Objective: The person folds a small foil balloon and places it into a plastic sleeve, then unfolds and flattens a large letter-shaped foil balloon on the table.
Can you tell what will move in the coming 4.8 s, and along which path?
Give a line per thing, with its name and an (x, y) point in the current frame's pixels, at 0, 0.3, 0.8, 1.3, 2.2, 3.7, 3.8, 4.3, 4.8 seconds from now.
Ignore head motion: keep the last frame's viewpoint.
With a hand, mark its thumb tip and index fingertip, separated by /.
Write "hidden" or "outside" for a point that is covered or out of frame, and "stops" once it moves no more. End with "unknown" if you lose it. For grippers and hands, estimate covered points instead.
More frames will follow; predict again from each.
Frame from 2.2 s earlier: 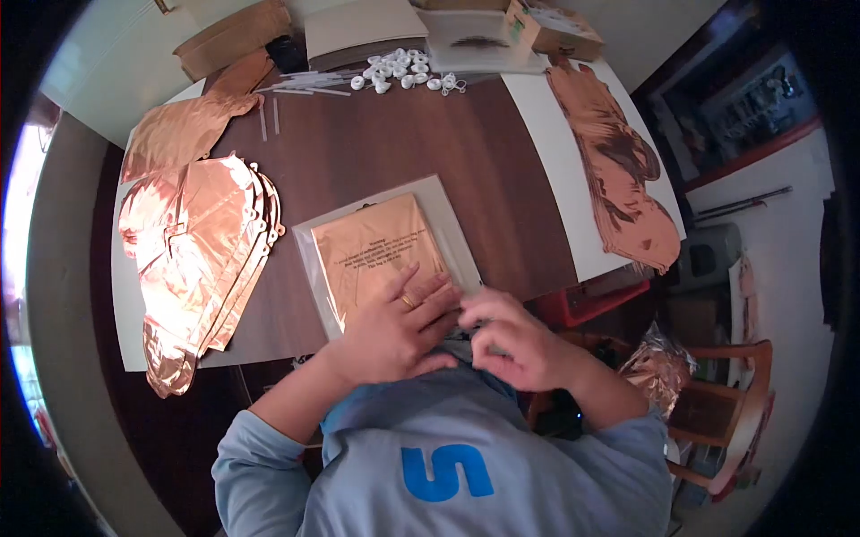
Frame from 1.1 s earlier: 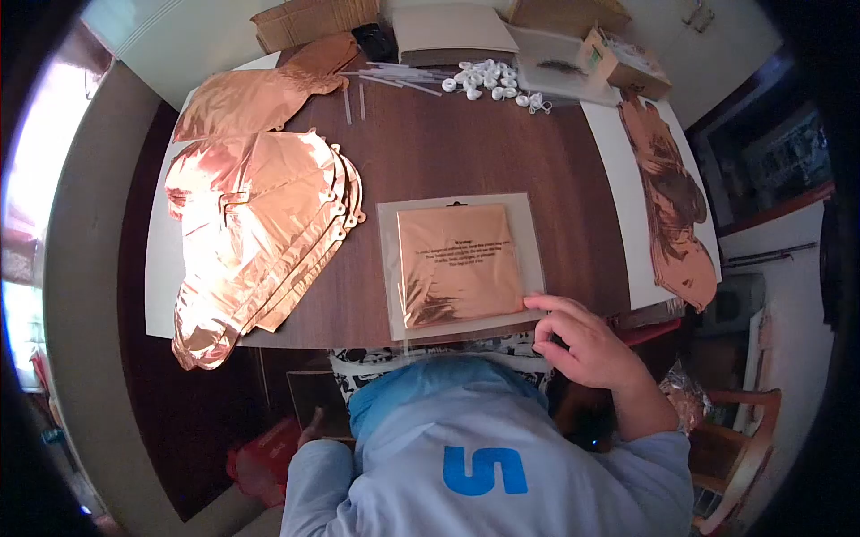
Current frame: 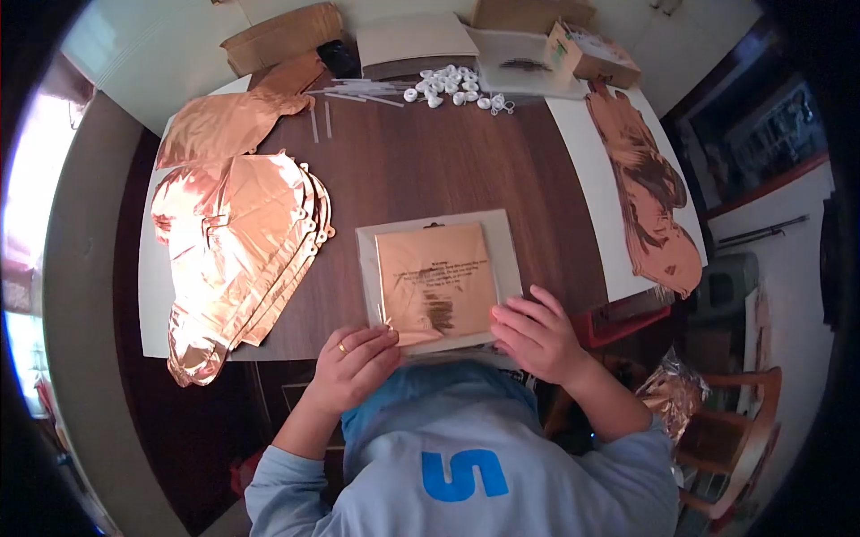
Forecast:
clear plastic sleeve with folded foil balloon: (435, 282) (431, 284) (422, 273) (440, 319) (502, 233) hidden hidden hidden hidden
rose-gold letter A foil balloon: (239, 248) (239, 248) (239, 248) (239, 248) (239, 248) (239, 248) (239, 248) (236, 241) (220, 215)
left hand: (400, 366)/(394, 355) (388, 351)/(379, 349) (421, 362)/(435, 329) (421, 382)/(438, 361) (428, 245)/(433, 230) (290, 332)/(287, 318) (260, 325)/(253, 313) (235, 309)/(222, 291) (222, 263)/(221, 275)
right hand: (500, 349)/(498, 330) (494, 334)/(516, 326) (495, 318)/(517, 294) (536, 287)/(538, 269) (580, 191)/(571, 190) (636, 289)/(645, 278) (640, 294)/(649, 282) (543, 361)/(543, 355) (320, 251)/(339, 259)

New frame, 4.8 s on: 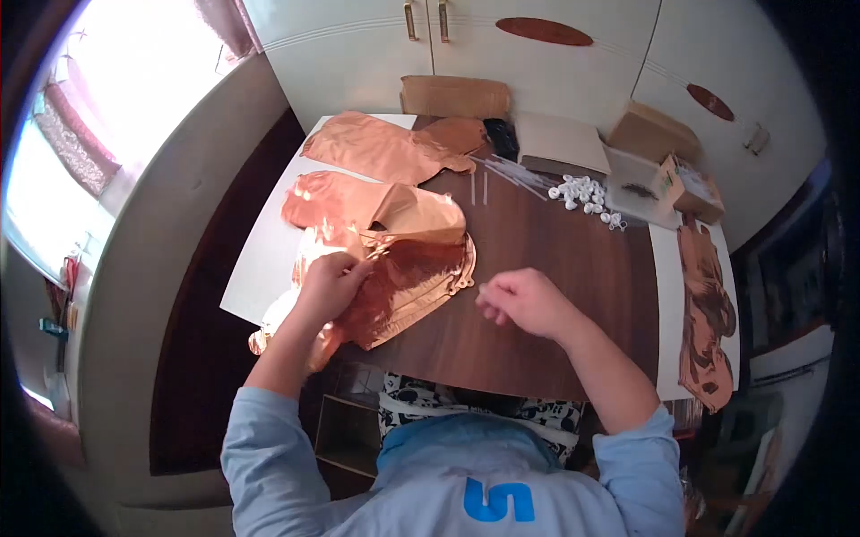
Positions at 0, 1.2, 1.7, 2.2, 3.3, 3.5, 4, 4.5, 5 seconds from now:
rose-gold letter A foil balloon: (383, 228) (452, 235) (444, 225) (384, 185) (489, 263) (525, 281) (537, 302) (540, 307) (548, 313)
stack of rose-gold letter A balloons: (390, 289) (390, 289) (390, 289) (390, 289) (390, 289) (390, 289) (379, 261) stops
left hand: (371, 268)/(360, 277) (477, 272)/(474, 275) (449, 250)/(443, 255) (231, 57)/(226, 75) (546, 353)/(544, 324) (388, 283)/(364, 256) (384, 289)/(367, 273) (326, 320)/(330, 312) (344, 331)/(337, 281)
right hand: (479, 293)/(483, 305) (489, 273)/(484, 280) (475, 263)/(474, 265) (483, 270)/(497, 273) (559, 287)/(554, 283) (606, 293)/(608, 297) (584, 326)/(594, 282) (624, 318)/(635, 294) (628, 323)/(636, 325)

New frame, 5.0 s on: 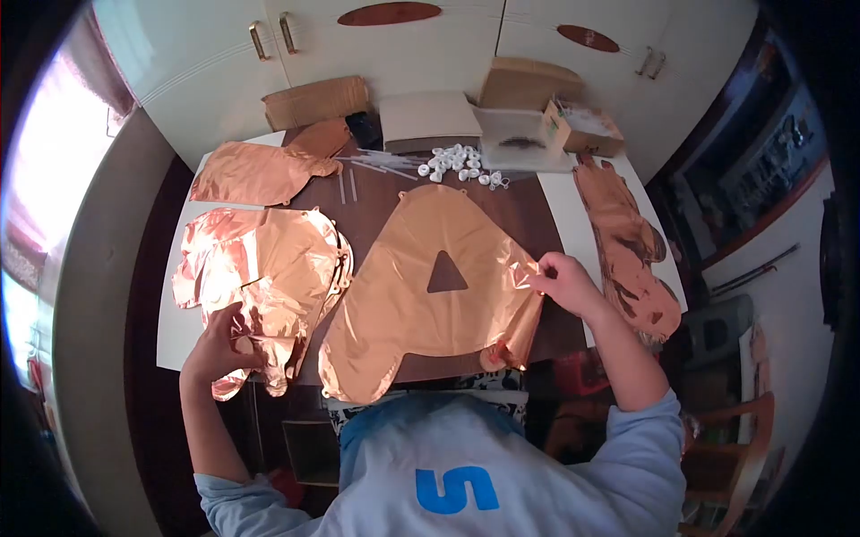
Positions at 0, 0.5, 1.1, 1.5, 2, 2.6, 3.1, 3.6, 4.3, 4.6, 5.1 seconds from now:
rose-gold letter A foil balloon: (433, 293) (445, 298) (423, 283) (435, 280) (362, 360) stops
rose-gold foil balloon with red valve: (626, 248) (626, 248) (626, 248) (626, 248) (621, 233) (615, 235) (661, 248) (629, 256) (781, 278) (658, 203) (452, 327)
left hand: (255, 358)/(238, 313) (255, 360)/(252, 311) (251, 350)/(249, 287) (283, 309)/(250, 272) (404, 342)/(404, 299) (578, 235)/(581, 217) (623, 274)/(613, 224) (624, 270)/(612, 228) (613, 275)/(610, 229) (588, 249)/(584, 219) (387, 323)/(383, 283)
right hand: (529, 279)/(539, 278) (543, 278)/(551, 291) (494, 296)/(489, 256) (488, 297)/(486, 258) (601, 195)/(605, 199) (619, 188)/(619, 193) (739, 258)/(739, 250) (626, 229)/(639, 213) unknown

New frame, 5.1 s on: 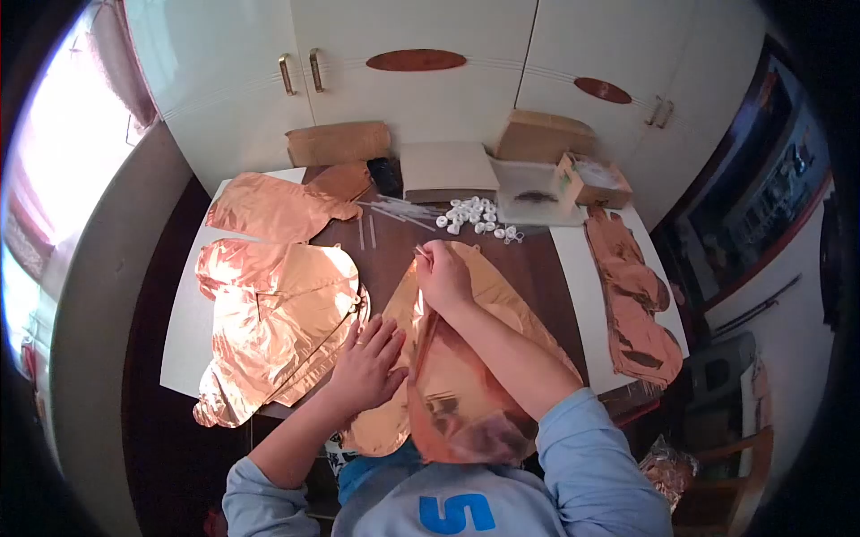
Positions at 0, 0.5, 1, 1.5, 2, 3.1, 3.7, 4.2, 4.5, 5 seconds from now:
rose-gold letter A foil balloon: (390, 389) (390, 389) (390, 389) (390, 389) (390, 389) (390, 389) (390, 389) (371, 409) (361, 399) (355, 397)
rose-gold foil balloon with red valve: (464, 376) (456, 351) (457, 325) (468, 325) (457, 332) (457, 308) (457, 308) (453, 333) (438, 324) (440, 334)
stack of rose-gold letter A balloons: (278, 322) (278, 322) (278, 322) (278, 322) (278, 322) (262, 322) (256, 315) (250, 310) stops
left hand: (401, 370)/(399, 331) (393, 367)/(393, 328) (394, 367)/(392, 327) (398, 362)/(396, 322) (397, 368)/(394, 330) (206, 388)/(184, 394) (182, 385)/(155, 386) (388, 378)/(390, 336) (372, 359)/(376, 325) (381, 228)/(390, 224)
right hand: (415, 256)/(424, 252) (427, 294)/(418, 271) (449, 236)/(440, 223) (482, 252)/(476, 234) (471, 331)/(466, 291) (328, 301)/(329, 264) (327, 297)/(323, 269) (469, 332)/(473, 294) (453, 323)/(459, 286) (459, 332)/(465, 296)

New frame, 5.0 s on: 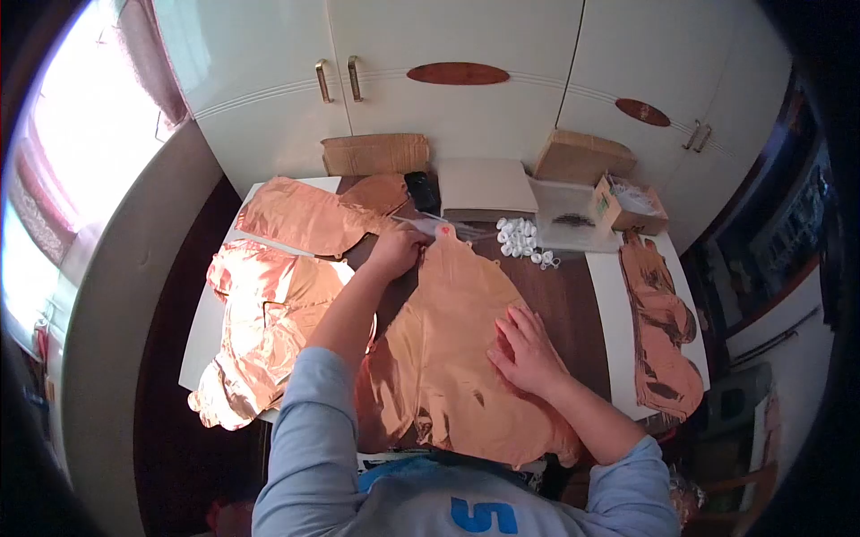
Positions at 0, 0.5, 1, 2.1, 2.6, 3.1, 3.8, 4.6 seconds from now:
bunch of clear plastic straws: (425, 226) (449, 232) (466, 233) (461, 228) stops
left hand: (417, 246)/(426, 242) (426, 223)/(427, 215) (462, 232)/(464, 230) (405, 371)/(410, 350) (410, 383)/(414, 359) (407, 376)/(409, 349) (364, 270)/(363, 259) (371, 218)/(373, 215)
right hand: (490, 358)/(499, 322) (488, 363)/(495, 331) (483, 361)/(488, 329) (487, 349)/(493, 326) (476, 256)/(473, 251) (494, 357)/(495, 319) (497, 360)/(502, 322) (416, 246)/(413, 234)

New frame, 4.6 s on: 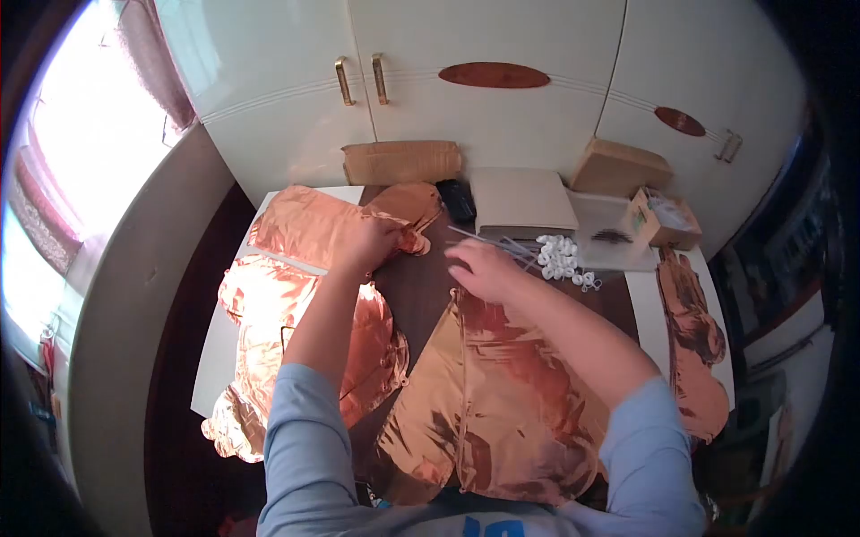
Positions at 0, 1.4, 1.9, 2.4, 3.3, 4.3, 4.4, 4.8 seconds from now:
large rose-gold foil letter balloon: (322, 228) (325, 226) (358, 206) (236, 154) (521, 268) (538, 397) (539, 391) (534, 389)
left hand: (400, 235)/(402, 231) (394, 232)/(390, 231) (353, 191)/(343, 192) (202, 104)/(203, 90) (463, 436)/(478, 394) (448, 349)/(442, 319) (458, 359)/(454, 326) (467, 369)/(464, 336)
right hand: (452, 270)/(448, 255) (425, 248)/(416, 241) (411, 256)/(407, 247) (411, 233)/(417, 217) (611, 237)/(605, 227) (549, 479)/(551, 463) (547, 479)/(549, 462) (540, 484)/(541, 468)

